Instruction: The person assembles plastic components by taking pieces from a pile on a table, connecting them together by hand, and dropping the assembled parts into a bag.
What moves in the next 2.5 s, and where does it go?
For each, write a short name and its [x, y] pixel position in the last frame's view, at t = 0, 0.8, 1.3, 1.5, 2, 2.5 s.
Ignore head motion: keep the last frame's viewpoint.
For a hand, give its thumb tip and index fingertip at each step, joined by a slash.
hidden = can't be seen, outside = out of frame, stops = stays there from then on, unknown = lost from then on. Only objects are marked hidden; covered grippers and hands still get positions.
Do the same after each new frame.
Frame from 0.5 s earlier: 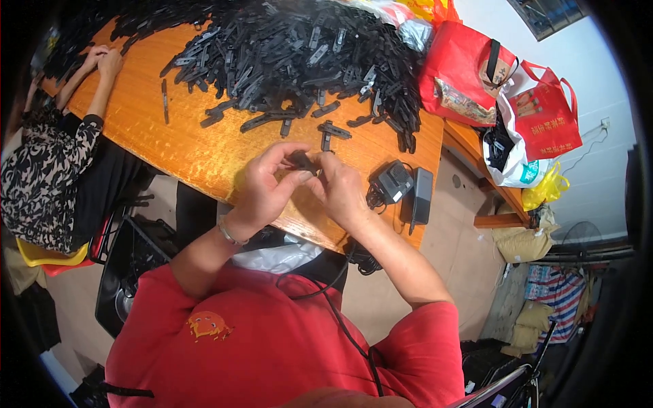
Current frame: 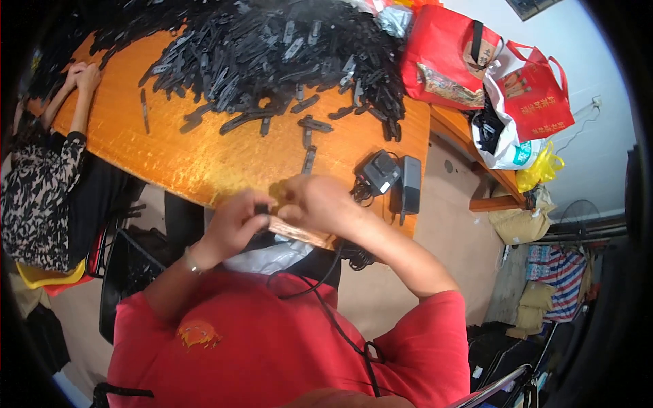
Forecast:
dark gray plastic strip: [308, 160] [291, 165] [281, 167] [276, 169] [261, 165] [260, 168]
dark gray plastic strip: [315, 125] [318, 123] [283, 150] [279, 154] [274, 150] [274, 150]
bunch of black plastic pieces: hidden [362, 110] [321, 143] [306, 143] [314, 141] [324, 139]
black plastic piece: hidden hidden hidden hidden [303, 139] [286, 152]
left hand: [263, 222]/[268, 205] [315, 161]/[320, 131] [273, 175]/[279, 163] [269, 174]/[273, 164] [261, 172]/[258, 163] [269, 177]/[271, 160]
right hand: [283, 213]/[285, 196] [364, 135]/[372, 105] [329, 144]/[326, 124] [310, 148]/[308, 141] [304, 142]/[307, 135] [293, 153]/[295, 144]

